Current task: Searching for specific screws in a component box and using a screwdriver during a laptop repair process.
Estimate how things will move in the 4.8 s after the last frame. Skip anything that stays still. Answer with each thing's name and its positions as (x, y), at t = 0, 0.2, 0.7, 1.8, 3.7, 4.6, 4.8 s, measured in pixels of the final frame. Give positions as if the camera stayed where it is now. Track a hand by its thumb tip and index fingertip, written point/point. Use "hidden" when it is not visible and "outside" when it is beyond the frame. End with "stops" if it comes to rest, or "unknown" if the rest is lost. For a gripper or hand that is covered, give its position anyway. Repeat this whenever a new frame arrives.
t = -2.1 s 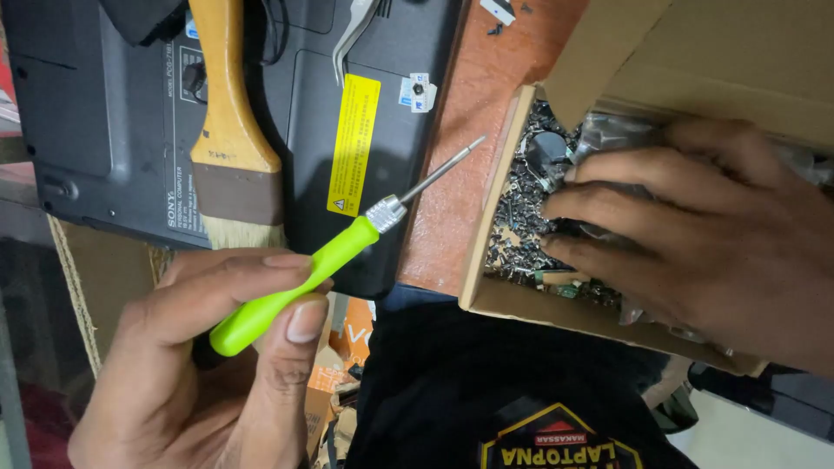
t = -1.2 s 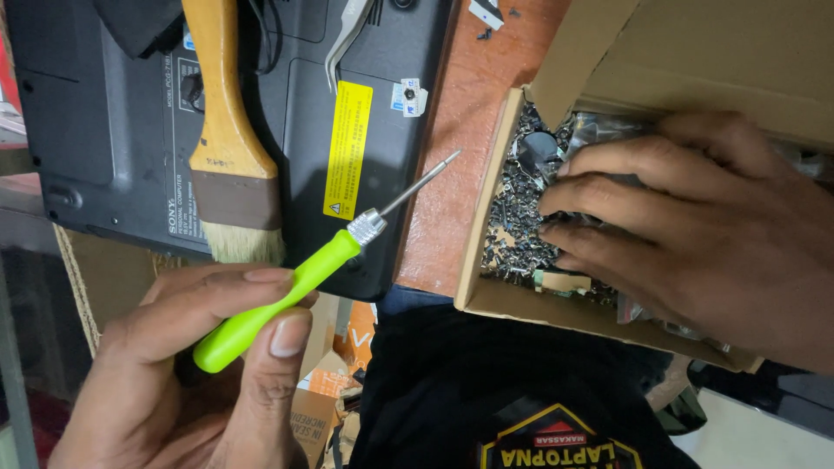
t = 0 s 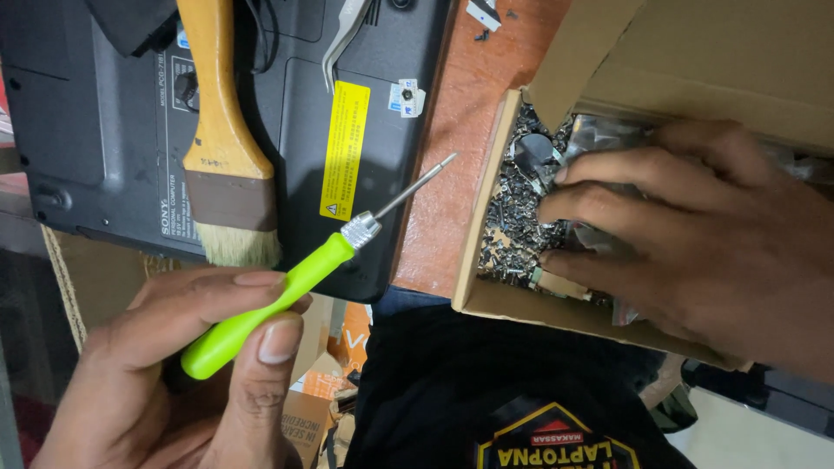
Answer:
green-handled screwdriver: (319, 264) (320, 266) (313, 269) (305, 272) outside outside outside
small dark screw: hidden hidden hidden hidden outside (663, 418) hidden
clear zip bag with red stripe: (602, 134) (600, 134) (601, 129) (596, 121) (691, 227) stops
left hand: (273, 317)/(253, 284) (279, 321)/(261, 285) (273, 320)/(243, 295) (265, 336)/(251, 309) outside outside outside
right hand: (574, 285)/(561, 259) (583, 269)/(552, 250) (580, 266)/(549, 230) (573, 238)/(550, 220) outside (681, 404)/(668, 408) (639, 391)/(649, 374)

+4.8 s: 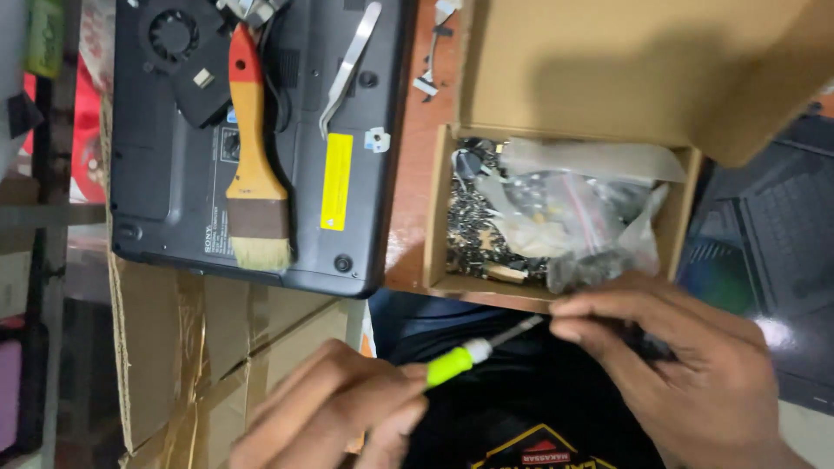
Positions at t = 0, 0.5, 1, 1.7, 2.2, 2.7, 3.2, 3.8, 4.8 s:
green-handled screwdriver: (452, 363) (335, 300) (331, 299) (333, 293) (334, 286) (316, 296) (408, 380) (552, 428) (746, 399)
small metal screw: hidden hidden hidden hidden hidden hidden (540, 298) (602, 353) hidden
clear zip bag with red stripe: (573, 208) (595, 170) (598, 158) (604, 158) (601, 161) (608, 161) (583, 193) stops
left hand: (424, 399)/(427, 375) (307, 321)/(321, 302) (305, 319)/(317, 303) (307, 313)/(318, 295) (310, 306)/(319, 290) (293, 318)/(312, 301) (362, 414)/(395, 380) (543, 440)/(522, 421) (759, 433)/(716, 419)
right hand: (552, 324)/(557, 309) (515, 253)/(492, 222) (479, 223)/(484, 209) (491, 229)/(479, 217) (472, 221)/(482, 224) (493, 228)/(495, 235) (548, 291)/(524, 301) (618, 361)/(607, 340) (663, 366)/(606, 353)

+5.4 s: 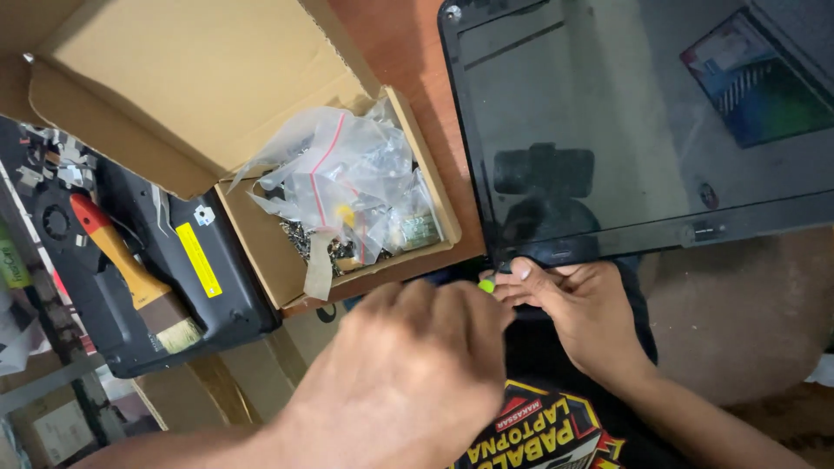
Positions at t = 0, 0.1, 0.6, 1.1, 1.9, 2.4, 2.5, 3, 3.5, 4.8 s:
clear zip bag with red stripe: (339, 169) (339, 169) (339, 169) (339, 169) (339, 169) (339, 169) (339, 169) (318, 143) (330, 153) (323, 143)
small clear bag with yellow part: (321, 264) (321, 264) (321, 264) (321, 264) (321, 264) (321, 264) (313, 263) (307, 238) (310, 234) (293, 220)
left hand: (507, 327)/(479, 309) (508, 308)/(502, 319) (493, 313)/(494, 329) (514, 324)/(509, 333) (451, 302)/(462, 330) (367, 362)/(372, 360) (373, 358)/(377, 353) (372, 351)/(378, 349) (372, 352)/(378, 340) (389, 365)/(397, 357)
right hand: (512, 266)/(497, 279) (515, 265)/(524, 298) (510, 266)/(515, 297) (533, 293)/(570, 311) (651, 252)/(661, 289) (361, 313)/(329, 281) (347, 300)/(323, 272) (325, 207)/(317, 236) (338, 250)/(329, 242) (320, 234)/(317, 237)

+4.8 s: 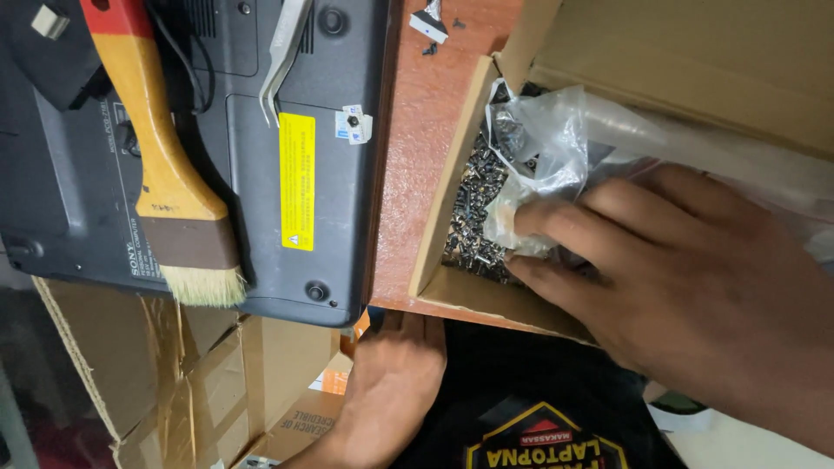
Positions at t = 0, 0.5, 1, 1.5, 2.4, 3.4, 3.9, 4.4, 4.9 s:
small clear bag with yellow part: (515, 219) (512, 221) (515, 226) (529, 222) (524, 221) (531, 232) (535, 224) (549, 227) (545, 222)
tan ribbon cable piece: hidden hidden (487, 208) (481, 227) stops
small green circuit board: (546, 290) (546, 290) (546, 290) (546, 290) (546, 290) (505, 277) stops
left hand: (410, 355)/(422, 349) (410, 349)/(423, 335) (409, 349)/(421, 337) (409, 345)/(421, 333) (405, 349)/(418, 332) (406, 342)/(424, 321) stops
right hand: (544, 260)/(531, 258) (571, 249)/(563, 269) (620, 316)/(563, 272) (588, 283)/(557, 248) (583, 281)/(557, 250) (600, 274)/(527, 261) (613, 271)/(556, 259) (610, 276)/(590, 264) (624, 267)/(551, 242)

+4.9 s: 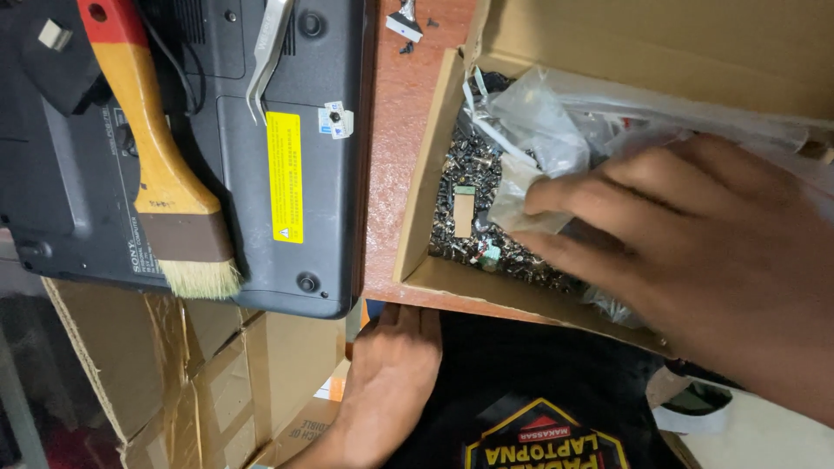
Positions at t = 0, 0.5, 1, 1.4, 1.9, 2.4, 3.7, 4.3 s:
green-handled screwdriver: hidden hidden hidden hidden hidden hidden (448, 390) outside
small metal screw: hidden hidden hidden hidden hidden hidden (671, 377) outside
clear zip bag with red stripe: (649, 125) (651, 126) (645, 126) (646, 126) (643, 123) (647, 124) (649, 157) (649, 157)
small clear bag with yellow part: (524, 202) (532, 205) (520, 200) (518, 202) (513, 196) (513, 200) (513, 231) (513, 231)
left hand: (404, 337)/(419, 315) (405, 338)/(420, 316) (404, 340)/(419, 331) (403, 339)/(419, 316) (401, 345)/(416, 325) (404, 336)/(421, 314) (440, 414)/(437, 391) outside
right hand: (606, 245)/(533, 223) (586, 248)/(574, 247) (571, 234)/(543, 222) (575, 231)/(554, 217) (583, 230)/(555, 214) (587, 235)/(574, 238) (710, 368)/(667, 339) outside/(737, 455)

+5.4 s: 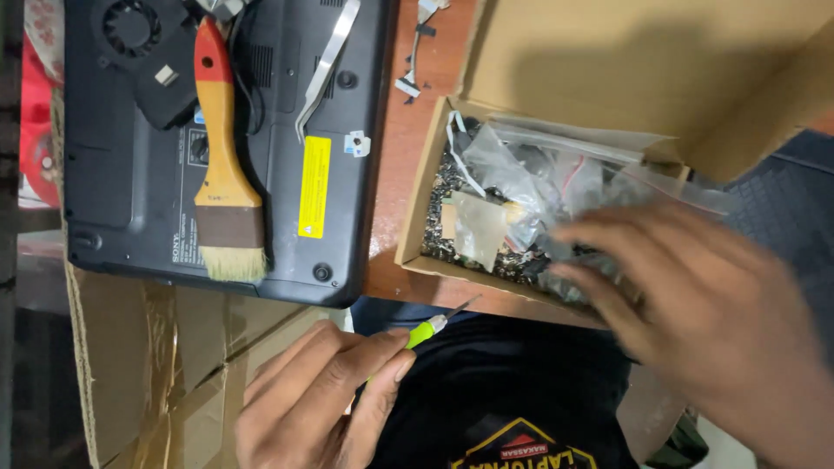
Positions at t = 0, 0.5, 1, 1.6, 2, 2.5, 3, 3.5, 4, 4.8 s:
green-handled screwdriver: (416, 336) (460, 327) (442, 328) (438, 313) (433, 311) (432, 312) (433, 309) stops
clear zip bag with red stripe: (580, 185) (580, 185) (557, 151) (566, 177) (566, 177) (566, 177) (566, 177) (566, 177) (560, 178) (561, 170)
small clear bag with yellow part: (481, 228) (481, 228) (421, 183) (432, 182) stops
clear bag of greenish parts: (573, 276) (569, 269) (490, 198) (496, 205) stops
left hand: (404, 348)/(405, 339) (444, 342)/(448, 331) (429, 342)/(429, 327) (424, 328)/(425, 312) (422, 325)/(420, 310) (423, 325)/(417, 307) (425, 322)/(418, 304) stops
right hand: (557, 278)/(560, 238) (566, 290)/(593, 265) (524, 225)/(508, 190) (560, 274)/(573, 270) (568, 270)/(560, 256) (581, 234)/(607, 275) (575, 251)/(572, 248) (571, 256)/(574, 269) (546, 231)/(590, 273) (589, 250)/(566, 236)

